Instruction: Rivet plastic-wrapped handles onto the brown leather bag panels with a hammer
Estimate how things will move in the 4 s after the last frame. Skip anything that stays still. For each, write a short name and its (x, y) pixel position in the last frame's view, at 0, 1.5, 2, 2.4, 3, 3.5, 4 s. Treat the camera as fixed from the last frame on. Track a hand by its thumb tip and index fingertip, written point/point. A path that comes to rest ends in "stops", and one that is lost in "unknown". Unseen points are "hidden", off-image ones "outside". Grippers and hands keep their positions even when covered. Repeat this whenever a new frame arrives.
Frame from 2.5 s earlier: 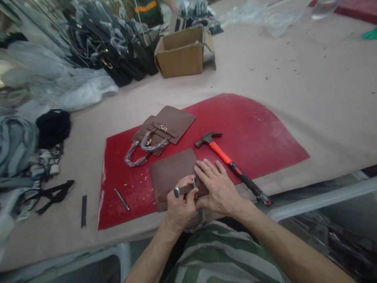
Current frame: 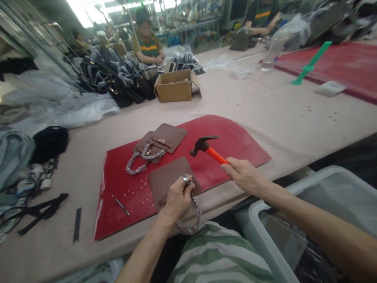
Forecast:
claw hammer with orange and black handle: (227, 164) (220, 166) (220, 166) (222, 170) stops
silver pronged punch: (187, 181) (70, 209) (80, 212) (82, 217) stops
left hand: (190, 184)/(193, 181) (83, 212)/(82, 222) (78, 223)/(79, 226) (117, 206)/(118, 206) (150, 210)/(152, 206) (169, 207)/(167, 196) (168, 202)/(170, 203)
right hand: (223, 163)/(228, 173) (195, 186)/(193, 172) (194, 186)/(190, 169) (204, 173)/(202, 169) (198, 178)/(197, 166) (186, 202)/(182, 183) (181, 193)/(183, 194)

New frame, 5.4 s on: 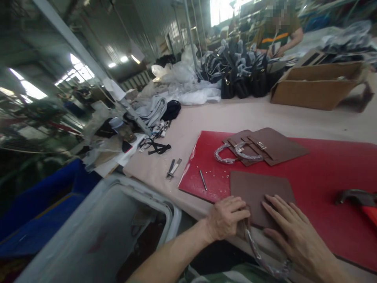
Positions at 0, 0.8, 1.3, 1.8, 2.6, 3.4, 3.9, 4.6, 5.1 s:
claw hammer with orange and black handle: (371, 224) (371, 224) (371, 224) (371, 224) (371, 224) (371, 224) (371, 224) outside outside
dark flat steel chisel: (171, 167) (171, 167) hidden hidden (247, 201) (251, 207) (256, 207) (258, 208) (259, 208)
left hand: (241, 217)/(249, 215) (175, 163)/(170, 166) unknown
right hand: (265, 225)/(261, 203) (265, 223)/(261, 203) (263, 223)/(261, 203) (263, 226)/(265, 204) (263, 225)/(263, 205) (264, 226)/(262, 205) (262, 226)/(263, 205) outside outside

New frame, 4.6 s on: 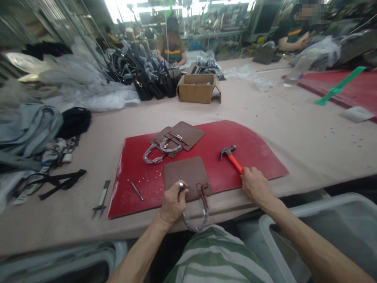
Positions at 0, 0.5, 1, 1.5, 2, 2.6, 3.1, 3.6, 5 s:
claw hammer with orange and black handle: (244, 175) (248, 168) (264, 183) (239, 170) (232, 173) stops
right hand: (243, 175)/(243, 174) (242, 167)/(241, 175) (239, 190)/(236, 196) (235, 170)/(235, 172) (193, 196)/(193, 176) (193, 197)/(193, 177) (194, 197)/(193, 177) (193, 198)/(193, 177) (240, 178)/(238, 181)

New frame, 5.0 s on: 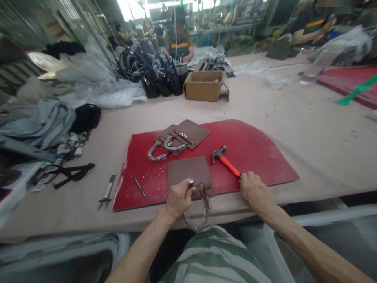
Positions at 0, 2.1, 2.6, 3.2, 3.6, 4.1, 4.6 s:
dark flat steel chisel: (191, 184) (189, 182) (112, 171) (106, 177) (106, 176) (104, 188) (104, 188)
thin round metal punch: (139, 186) (139, 186) (139, 186) (139, 186) (139, 186) (136, 188) (176, 176)
left hand: (192, 187)/(195, 185) (198, 182)/(197, 180) (120, 176)/(120, 177) (112, 182)/(110, 185) (117, 178)/(117, 182) (139, 181)/(135, 188) (180, 176)/(176, 174)
right hand: (245, 180)/(244, 183) (191, 203)/(194, 180) (194, 195)/(194, 176) stops

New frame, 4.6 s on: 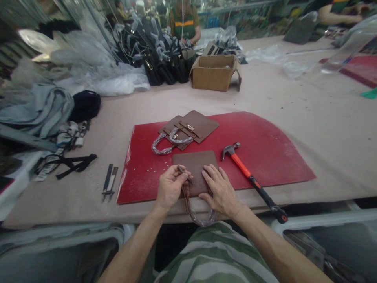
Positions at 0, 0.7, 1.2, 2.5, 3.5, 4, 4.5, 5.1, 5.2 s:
claw hammer with orange and black handle: (250, 177) (250, 177) (250, 177) (253, 202) (244, 172) stops
thin round metal punch: (184, 173) (192, 178) (195, 179) (198, 181) (199, 182) (172, 170) (101, 177) hidden hidden
left hand: (188, 173)/(184, 169) (192, 176)/(193, 177) (196, 180)/(200, 181) (198, 183)/(202, 181) (198, 183)/(201, 183) (170, 168)/(172, 171) (103, 180)/(101, 183) (101, 183)/(104, 182) (101, 183)/(105, 182)
right hand: (201, 193)/(201, 172) (202, 193)/(202, 172) (214, 184)/(214, 168) (256, 199)/(257, 210) (214, 183)/(216, 167) (202, 191)/(205, 168) (202, 192)/(205, 168) (202, 187)/(204, 165) (202, 188)/(204, 165)

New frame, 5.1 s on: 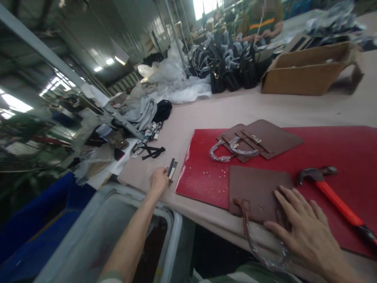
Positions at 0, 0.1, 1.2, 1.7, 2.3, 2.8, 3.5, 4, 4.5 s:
dark flat steel chisel: (170, 167) (170, 167) (170, 167) (170, 172) (171, 166) (227, 186) (246, 199) (253, 206) (258, 209)
left hand: (167, 173)/(168, 173) (167, 173)/(168, 173) (170, 172)/(167, 172) (171, 174)/(168, 175) (173, 175)/(176, 169) (246, 200)/(239, 192) (252, 204)/(249, 196) (258, 210)/(257, 205) (263, 212)/(264, 208)
right hand: (269, 217)/(275, 191) (269, 218)/(275, 191) (265, 222)/(274, 194) stops

